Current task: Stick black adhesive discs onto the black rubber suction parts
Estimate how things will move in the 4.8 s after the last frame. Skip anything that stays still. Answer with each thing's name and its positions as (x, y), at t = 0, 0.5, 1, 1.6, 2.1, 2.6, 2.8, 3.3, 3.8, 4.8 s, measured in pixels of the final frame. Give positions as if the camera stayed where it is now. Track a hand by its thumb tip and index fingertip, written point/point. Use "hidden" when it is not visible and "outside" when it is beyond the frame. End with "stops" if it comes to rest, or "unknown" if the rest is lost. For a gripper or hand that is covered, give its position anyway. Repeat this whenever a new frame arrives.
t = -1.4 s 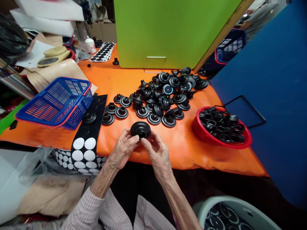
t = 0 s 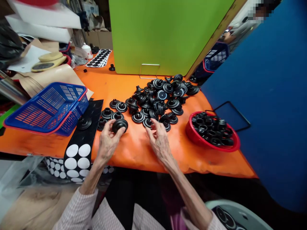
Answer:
black rubber suction part: (119, 126) (112, 127) stops
black rubber suction part: (149, 123) (138, 137) (136, 142) (139, 143) (138, 145) (139, 145) (125, 129) stops
black rubber suction part: (138, 117) (138, 117) (138, 117) (138, 117) (138, 117) (138, 117) (138, 117) (140, 132) (137, 142) (140, 146)
small black cap: hidden hidden hidden hidden hidden hidden hidden hidden (219, 142) (152, 148)
left hand: (125, 129)/(118, 122) (141, 137)/(141, 135) (136, 138)/(139, 138) (142, 143)/(143, 138) (144, 149)/(142, 141) (142, 148)/(142, 142) (132, 130)/(127, 124) (137, 134)/(136, 134) (137, 138)/(138, 137) (142, 143)/(143, 141)
right hand: (145, 130)/(147, 122) (147, 138)/(145, 132) (203, 121)/(201, 120) (150, 146)/(145, 142) (148, 149)/(145, 139) (143, 147)/(142, 145) (143, 126)/(141, 123) (143, 132)/(141, 131) (215, 137)/(217, 138) (153, 152)/(153, 146)

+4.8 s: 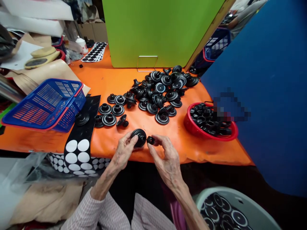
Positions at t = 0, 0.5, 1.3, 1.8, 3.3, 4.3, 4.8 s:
black rubber suction part: (138, 138) (140, 138) (142, 135) (141, 136) (129, 109) stops
small black cap: (151, 140) (148, 140) (143, 141) hidden hidden hidden hidden
small black cap: hidden hidden hidden hidden (154, 138) (146, 140) (142, 141)
left hand: (140, 136)/(142, 133) (146, 141)/(144, 134) (140, 140)/(138, 132) (142, 140)/(141, 133) (142, 134)/(142, 133) (145, 143)/(146, 136) (139, 141)/(137, 134)
right hand: (151, 144)/(152, 138) (148, 144)/(148, 133) (141, 143)/(146, 132) (143, 140)/(144, 132) (158, 141)/(157, 132) (146, 142)/(147, 137) (141, 143)/(145, 132)

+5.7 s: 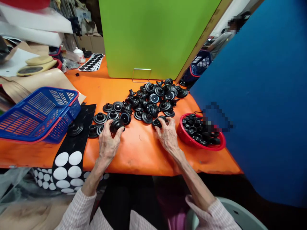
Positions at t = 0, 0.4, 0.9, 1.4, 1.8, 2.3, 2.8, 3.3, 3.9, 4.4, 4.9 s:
black rubber suction part: (160, 121) (142, 139) (133, 149) (129, 149) (130, 148) (135, 150) (135, 148) (132, 143) (127, 128) (132, 129) (132, 148)
black rubber suction part: (147, 118) (147, 118) (147, 118) (147, 118) (147, 118) (147, 118) (147, 118) (147, 118) (146, 120) (145, 126) (145, 126)
small black cap: hidden hidden hidden hidden (154, 151) (145, 151) hidden hidden hidden hidden hidden
left hand: (123, 128)/(114, 120) (140, 142)/(138, 136) (129, 142)/(133, 143) (128, 142)/(133, 144) (130, 145)/(133, 143) (137, 147)/(139, 145) (140, 152)/(139, 144) (134, 145)/(133, 139) (129, 135)/(124, 133) (131, 139)/(131, 128) (131, 146)/(135, 144)
right hand: (156, 125)/(157, 118) (149, 138)/(143, 140) (191, 130)/(189, 130) (196, 132)/(194, 131) (158, 149)/(155, 146) (144, 155)/(144, 148) (143, 154)/(143, 142) (138, 144)/(137, 140) (148, 122)/(148, 118) (134, 131)/(133, 127) (136, 150)/(136, 142)

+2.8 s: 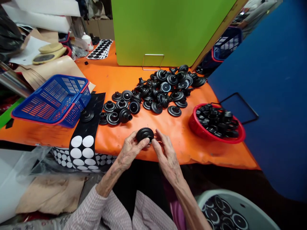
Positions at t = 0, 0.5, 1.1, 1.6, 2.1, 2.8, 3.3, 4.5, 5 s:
black rubber suction part: (145, 135) (142, 130) (136, 116) (141, 117) (142, 135) (143, 137) hidden (111, 124) (111, 124)
black rubber suction part: (157, 107) (157, 107) (155, 109) (155, 114) (155, 114) (155, 114) (157, 115) (141, 136) (139, 136)
left hand: (150, 139)/(148, 132) (143, 132)/(142, 127) (138, 123)/(133, 121) (139, 127)/(140, 116) (140, 133)/(144, 132) (146, 141)/(146, 136) unknown
right hand: (152, 141)/(152, 131) (147, 132)/(146, 129) (157, 111)/(158, 107) (144, 120)/(142, 116) (146, 137)/(145, 130) (147, 140)/(145, 137) (157, 114)/(154, 112) (152, 141)/(152, 135) (147, 144)/(146, 133)

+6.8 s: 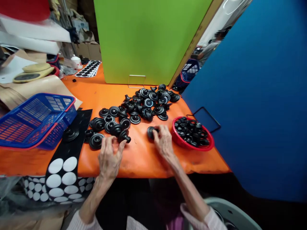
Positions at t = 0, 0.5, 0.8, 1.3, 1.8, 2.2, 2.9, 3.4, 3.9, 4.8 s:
black rubber suction part: (153, 133) (128, 149) (131, 147) (125, 154) (128, 154) (129, 154) (113, 145) (114, 141) (111, 142) (111, 142)
black rubber suction part: hidden hidden hidden (160, 117) (160, 117) (160, 117) (160, 117) (142, 124) (124, 151) (124, 153)
small black cap: hidden hidden (195, 128) (152, 152) (137, 156) hidden hidden hidden hidden hidden
left hand: (127, 142)/(119, 138) (129, 142)/(131, 139) (131, 140)/(133, 139) (126, 150)/(129, 149) (131, 153)/(134, 149) (133, 158)/(133, 149) (119, 144)/(117, 139) (119, 136)/(112, 131) (123, 147)/(123, 145) (125, 150)/(127, 148)
right hand: (152, 130)/(150, 129) (194, 124)/(195, 121) (188, 125)/(188, 122) (152, 155)/(150, 149) (136, 160)/(134, 151) (136, 158)/(137, 150) (135, 128)/(132, 131) (144, 121)/(144, 122) (151, 148)/(147, 143) (170, 148)/(169, 142)

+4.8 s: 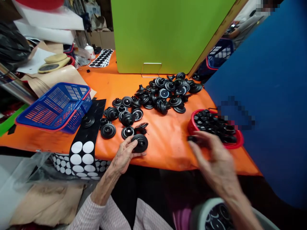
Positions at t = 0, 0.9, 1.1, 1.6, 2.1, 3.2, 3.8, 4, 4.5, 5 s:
black rubber suction part: (139, 143) (145, 145) (144, 144) (146, 141) (143, 145) (153, 133) stops
black rubber suction part: hidden hidden hidden hidden hidden (140, 115) (146, 146) (148, 143) (134, 140) (133, 145)
black rubber suction part: hidden hidden hidden hidden hidden (147, 117) (153, 149) (155, 145) (168, 131) (168, 131)
small black cap: (192, 139) hidden hidden (147, 147) hidden hidden hidden hidden hidden hidden
left hand: (140, 140)/(141, 138) (148, 149)/(148, 141) (148, 147)/(148, 140) (146, 149)/(143, 138) (144, 149)/(142, 141) (130, 120)/(142, 121) (140, 140)/(145, 133) (142, 139)/(146, 132) (127, 136)/(133, 134) (128, 136)/(132, 140)
right hand: (190, 142)/(189, 136) (149, 149)/(148, 144) (149, 147)/(148, 144) (146, 149)/(148, 136) (145, 147)/(144, 143) (143, 122)/(145, 105) (145, 150)/(150, 139) (146, 147)/(152, 137) (188, 127)/(188, 122) (212, 126)/(212, 126)

